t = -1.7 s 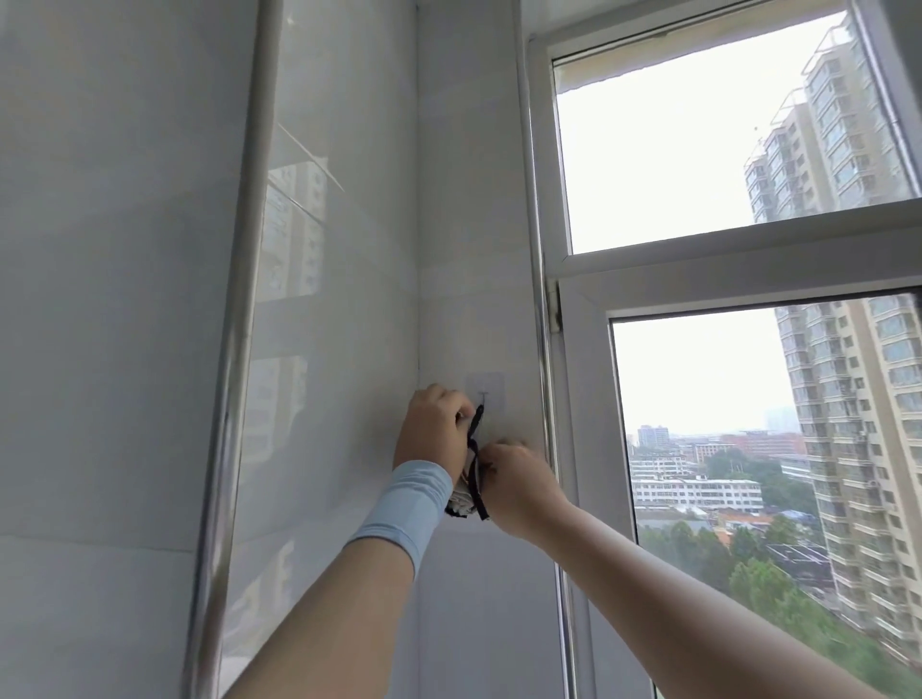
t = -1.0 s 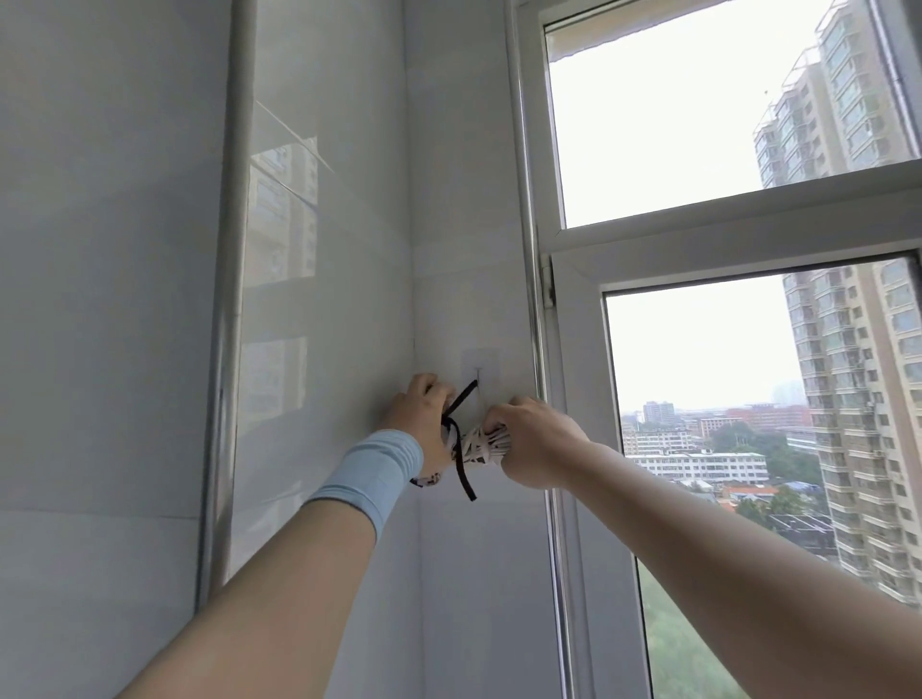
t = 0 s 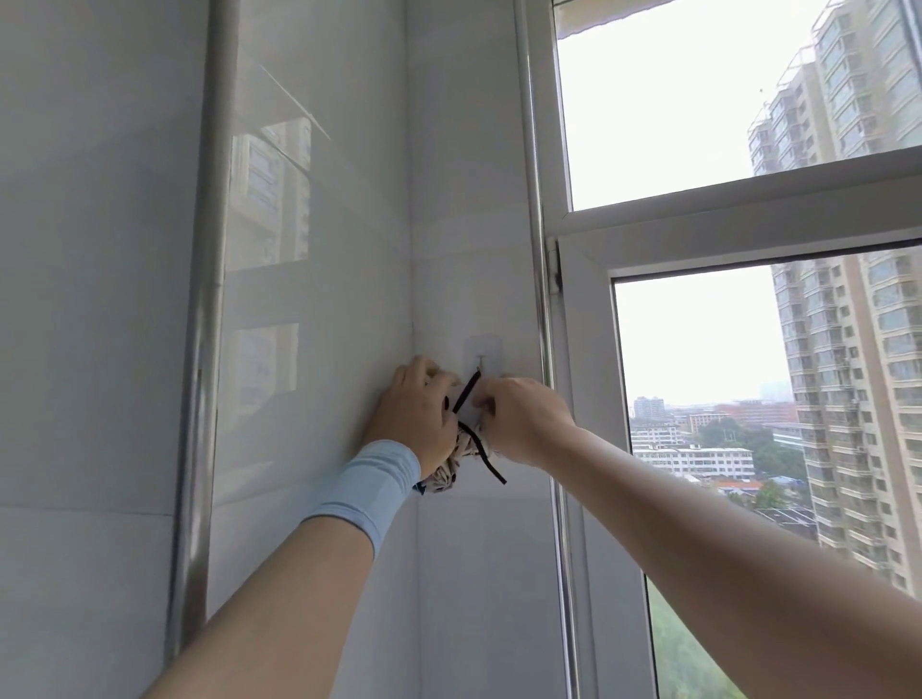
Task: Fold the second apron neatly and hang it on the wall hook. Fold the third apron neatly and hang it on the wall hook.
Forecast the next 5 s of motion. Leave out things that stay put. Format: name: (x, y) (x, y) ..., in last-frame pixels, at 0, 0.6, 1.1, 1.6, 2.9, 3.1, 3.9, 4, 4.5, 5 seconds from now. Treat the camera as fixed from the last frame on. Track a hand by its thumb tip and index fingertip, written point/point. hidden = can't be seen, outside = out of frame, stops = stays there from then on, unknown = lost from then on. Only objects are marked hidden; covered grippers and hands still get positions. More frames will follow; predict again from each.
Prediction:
left hand: (442, 407)/(456, 379) (490, 550)/(497, 541) outside outside unknown
right hand: (494, 407)/(475, 404) (543, 559)/(518, 561) outside outside unknown

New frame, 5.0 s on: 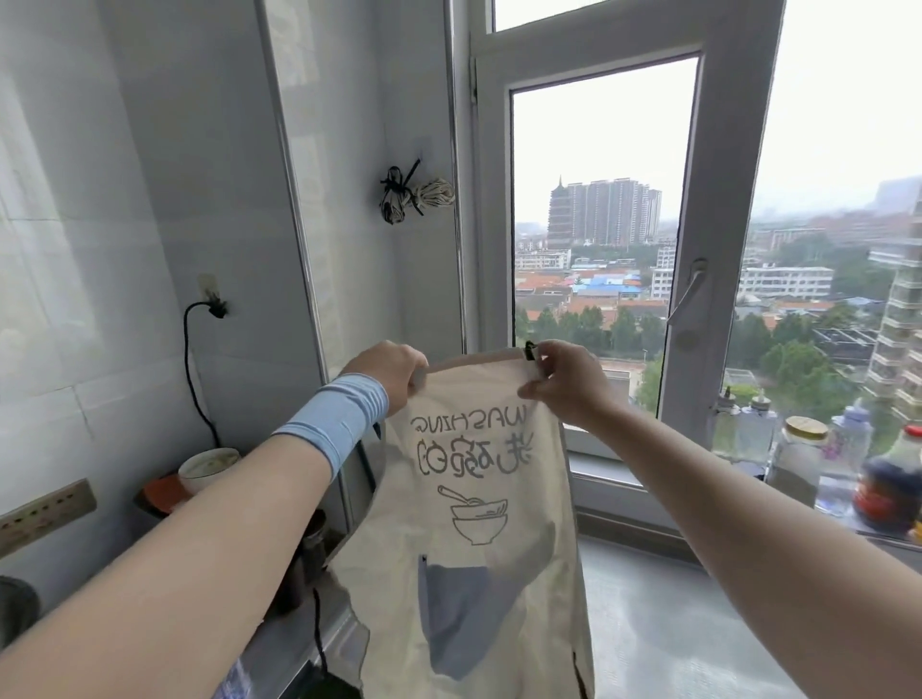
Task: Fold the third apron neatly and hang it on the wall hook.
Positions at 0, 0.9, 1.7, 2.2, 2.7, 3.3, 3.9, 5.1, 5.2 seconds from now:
beige apron with WASHING print: (473, 548) (539, 521) (542, 603) (539, 620) (538, 623) (551, 617) (556, 660) (537, 607) (537, 600)
left hand: (401, 384)/(419, 388) (466, 361)/(483, 365) (531, 536)/(532, 516) (547, 663)/(534, 655) (483, 691)/(511, 666) (518, 651)/(518, 652) (531, 690)/(531, 656) (517, 534)/(525, 501) (512, 523)/(526, 507)
right hand: (519, 396)/(527, 375) (592, 366)/(599, 372) (572, 554)/(571, 537) outside/(600, 643) outside outside outside/(591, 681) (558, 525)/(557, 527) (560, 520)/(556, 521)

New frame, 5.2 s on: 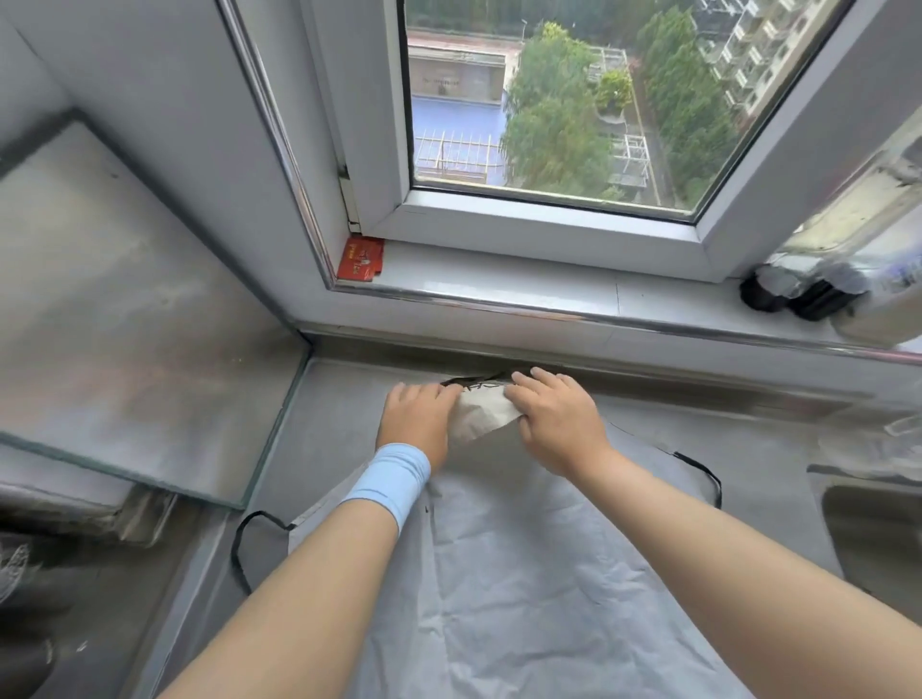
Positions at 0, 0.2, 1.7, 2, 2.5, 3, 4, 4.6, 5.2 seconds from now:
beige apron with WASHING print: (504, 569) (518, 580) (505, 605) (494, 595) (527, 598) (554, 596) (550, 618) (547, 630) (566, 597)
left hand: (437, 421)/(458, 385) (445, 433)/(463, 424) (397, 431)/(413, 432) (400, 437)/(424, 399) (483, 451)/(479, 411) (522, 512)/(531, 431) (459, 527)/(437, 521) (494, 550)/(464, 480) (471, 546)/(448, 483)
right hand: (530, 417)/(515, 407) (549, 455)/(526, 445) (513, 441)/(491, 436) (498, 439)/(469, 411) (579, 416)/(570, 409) (593, 414)/(578, 404) (557, 514)/(544, 472) (537, 531)/(537, 473) (495, 553)/(490, 500)

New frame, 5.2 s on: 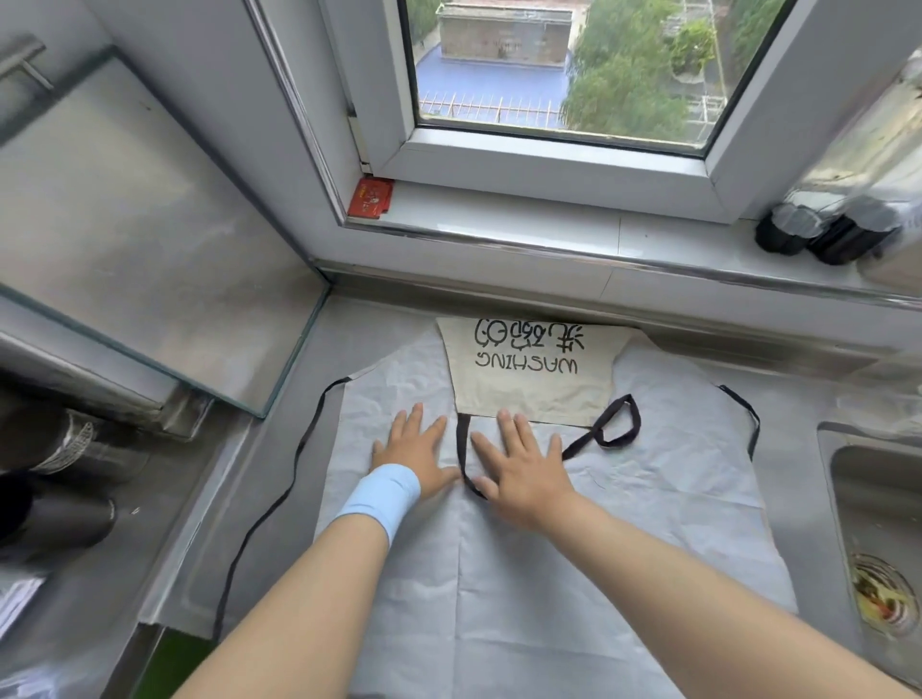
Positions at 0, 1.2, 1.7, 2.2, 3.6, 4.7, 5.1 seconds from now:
beige apron with WASHING print: (540, 519) (499, 554) (558, 623) (604, 574) (535, 492) (556, 520) (570, 535)
left hand: (455, 466)/(441, 411) (308, 603)/(308, 557) (521, 624)/(530, 519) (511, 536)/(515, 493) (415, 312)/(426, 289) (465, 456)/(449, 416) (498, 502)/(486, 466)
right hand: (477, 474)/(478, 429) (400, 626)/(424, 542) (495, 468)/(504, 488) (611, 544)/(601, 476) (522, 332)/(515, 335) (474, 463)/(479, 425) (509, 485)/(520, 441)

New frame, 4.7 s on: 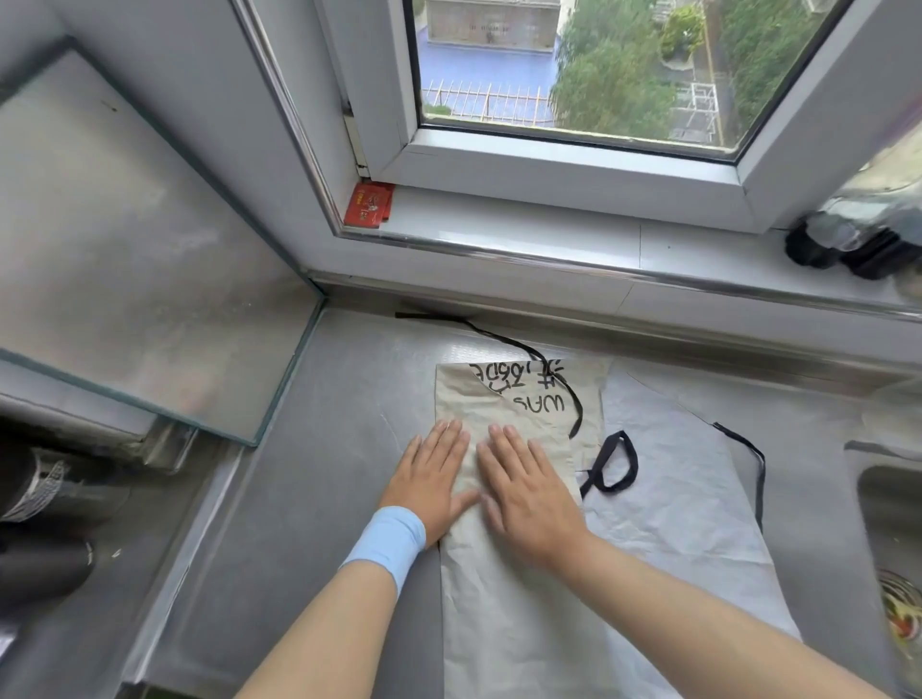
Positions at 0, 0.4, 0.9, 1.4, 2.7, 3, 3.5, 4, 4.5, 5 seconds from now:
beige apron with WASHING print: (576, 555) (592, 570) (565, 549) (576, 553) (491, 580) (490, 571) (491, 548) (484, 523) (496, 491) (468, 468)
left hand: (477, 486)/(457, 440) (514, 536)/(499, 493) (514, 506)/(490, 448) (624, 580)/(623, 519) (417, 587)/(414, 563) (474, 570)/(476, 525) (510, 461)/(509, 487) (348, 432)/(351, 427) (532, 376)/(529, 346) (492, 311)/(496, 319)
right hand: (487, 493)/(491, 449) (525, 515)/(534, 466) (550, 536)/(563, 474) (686, 564)/(692, 516) (542, 586)/(522, 548) (531, 547)/(512, 525) (526, 492)/(524, 499) (482, 422)/(463, 425) (561, 368)/(552, 351) (499, 361)/(495, 357)

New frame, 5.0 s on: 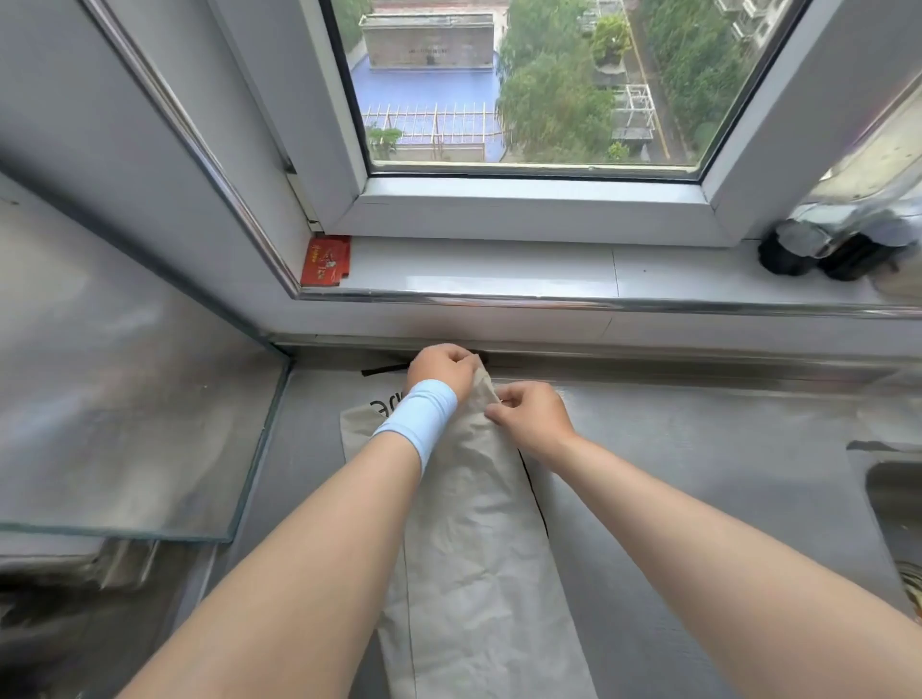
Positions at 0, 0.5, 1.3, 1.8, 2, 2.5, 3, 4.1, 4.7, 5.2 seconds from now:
beige apron with WASHING print: (468, 533) (467, 543) (462, 585) (495, 582) (500, 602) (503, 624) (513, 671) outside (511, 644) (498, 627)
left hand: (471, 358)/(477, 365) (453, 446)/(460, 420) (435, 565)/(385, 504) (413, 567)/(408, 551) (415, 603)/(408, 603) outside outside outside (490, 654)/(500, 601) (501, 681)/(488, 604)
right hand: (486, 410)/(481, 405) (499, 421)/(496, 365) (446, 492)/(443, 431) (465, 510)/(467, 449) (475, 560)/(473, 499) (510, 696)/(503, 604) outside/(521, 679) outside (553, 577)/(521, 542) outside/(515, 652)

